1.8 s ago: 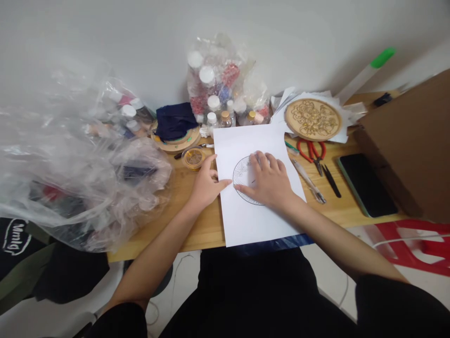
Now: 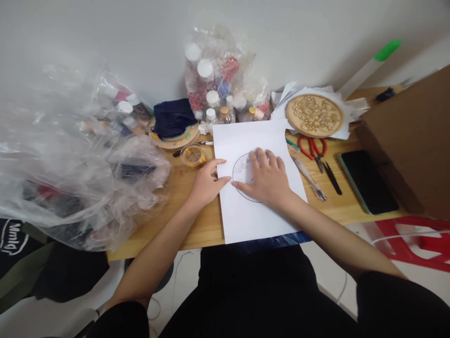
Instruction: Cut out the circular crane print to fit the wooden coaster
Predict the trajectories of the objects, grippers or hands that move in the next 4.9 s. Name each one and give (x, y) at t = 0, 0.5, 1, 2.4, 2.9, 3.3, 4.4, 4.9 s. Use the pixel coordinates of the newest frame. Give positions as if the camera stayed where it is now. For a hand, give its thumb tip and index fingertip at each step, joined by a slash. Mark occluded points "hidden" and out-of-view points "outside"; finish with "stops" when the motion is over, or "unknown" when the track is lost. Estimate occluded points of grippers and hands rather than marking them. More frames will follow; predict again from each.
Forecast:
right hand: (231, 179)/(252, 152) (232, 180)/(252, 152) (232, 180)/(251, 152) (235, 180)/(251, 156) (235, 179)/(250, 157) (242, 179)/(250, 157) (261, 199)/(251, 160) (258, 195)/(249, 159)

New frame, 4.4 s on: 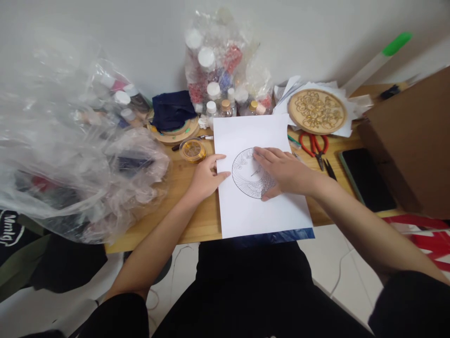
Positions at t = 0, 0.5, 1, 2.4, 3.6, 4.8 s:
right hand: (260, 196)/(251, 156) (257, 191)/(250, 155) (258, 193)/(251, 156) (259, 197)/(251, 159) (258, 195)/(251, 160) (241, 185)/(249, 158)

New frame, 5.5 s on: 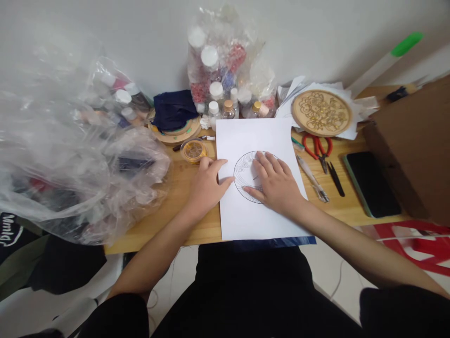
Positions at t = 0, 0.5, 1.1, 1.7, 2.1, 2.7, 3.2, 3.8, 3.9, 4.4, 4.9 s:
left hand: (231, 178)/(227, 162) (235, 179)/(238, 171) (242, 188)/(248, 178) stops
right hand: (243, 188)/(254, 161) (242, 188)/(254, 161) (243, 187)/(254, 162) (267, 193)/(277, 175) (267, 197)/(277, 178) (273, 194)/(278, 177) (276, 192)/(281, 176) (268, 191)/(277, 171) (267, 191)/(276, 171) stops

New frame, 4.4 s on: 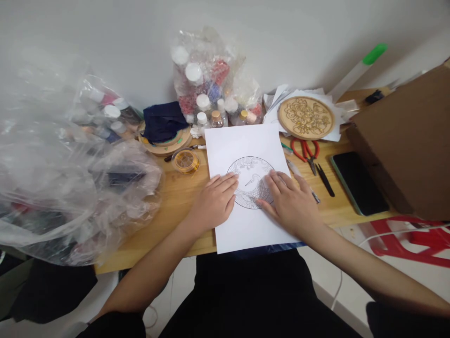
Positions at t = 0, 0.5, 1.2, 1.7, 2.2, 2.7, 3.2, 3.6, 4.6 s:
left hand: (235, 195)/(242, 184) (235, 195)/(241, 184) (253, 191)/(259, 173) (255, 190)/(260, 173) (252, 190)/(260, 173) (256, 190)/(260, 173) (256, 189)/(260, 173) unknown
right hand: (257, 198)/(266, 176) (256, 198)/(266, 176) (260, 197)/(265, 177) (261, 196)/(266, 177) (266, 184)/(268, 185) (272, 137)/(266, 140) (262, 131)/(252, 124) (260, 136)/(256, 136) (257, 132)/(255, 125)

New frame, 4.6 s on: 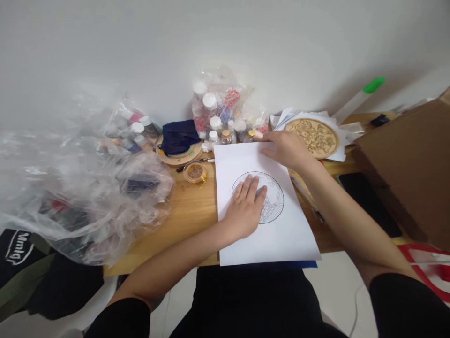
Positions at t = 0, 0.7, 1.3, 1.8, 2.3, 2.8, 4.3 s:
right hand: (263, 150)/(262, 143) (267, 144)/(263, 145) (274, 148)/(269, 150) (282, 162)/(280, 162) (287, 161)/(285, 162) (286, 165)/(283, 164) (286, 165)/(286, 163)

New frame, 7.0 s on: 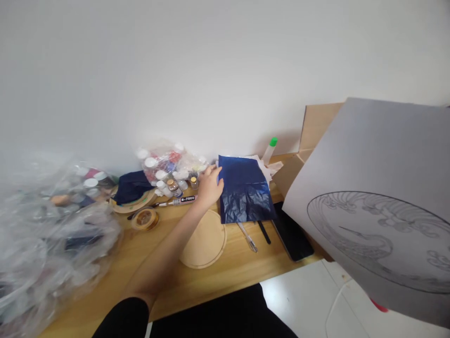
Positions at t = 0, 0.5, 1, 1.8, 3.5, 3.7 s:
white paper with circular crane print: hidden hidden (285, 202) (181, 220) outside outside
left hand: (220, 178)/(222, 167) (225, 209)/(228, 198) (174, 199)/(204, 201) (132, 240)/(149, 231) (15, 299)/(24, 270) outside

